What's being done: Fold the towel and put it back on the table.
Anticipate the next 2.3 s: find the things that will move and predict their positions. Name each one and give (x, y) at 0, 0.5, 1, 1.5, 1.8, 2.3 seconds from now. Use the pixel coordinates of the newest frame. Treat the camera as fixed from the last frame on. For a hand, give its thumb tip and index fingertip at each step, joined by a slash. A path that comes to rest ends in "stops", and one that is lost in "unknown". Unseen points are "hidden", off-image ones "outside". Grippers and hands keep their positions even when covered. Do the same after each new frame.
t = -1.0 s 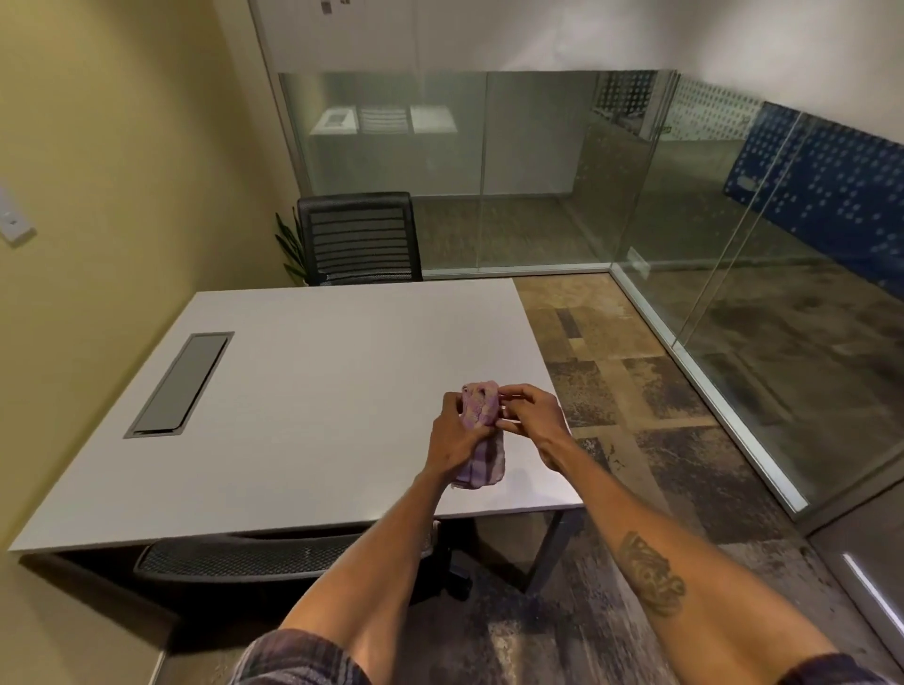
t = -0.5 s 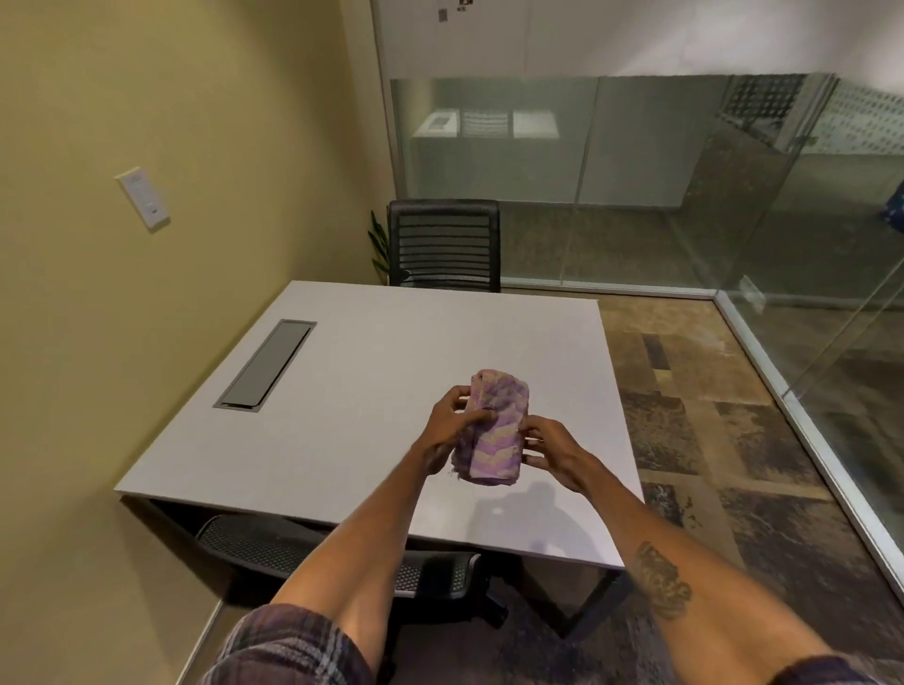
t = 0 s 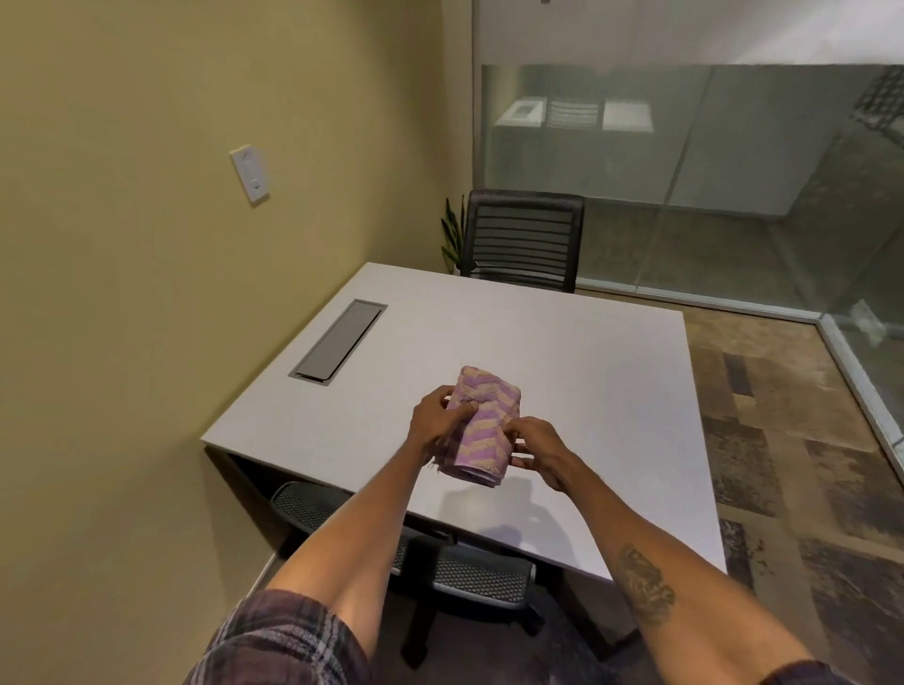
folded pink and purple chevron towel: (479, 425) (363, 395) (296, 399) (269, 413) stops
left hand: (475, 404)/(463, 394) (339, 391)/(339, 373) (279, 392)/(276, 379) (253, 406)/(246, 397) (259, 408)/(252, 400) (261, 410)/(254, 399)
right hand: (506, 430)/(501, 430) (384, 400)/(383, 398) (315, 405)/(313, 402) (281, 417)/(285, 416) (285, 420)/(288, 420) (293, 430)/(289, 425)

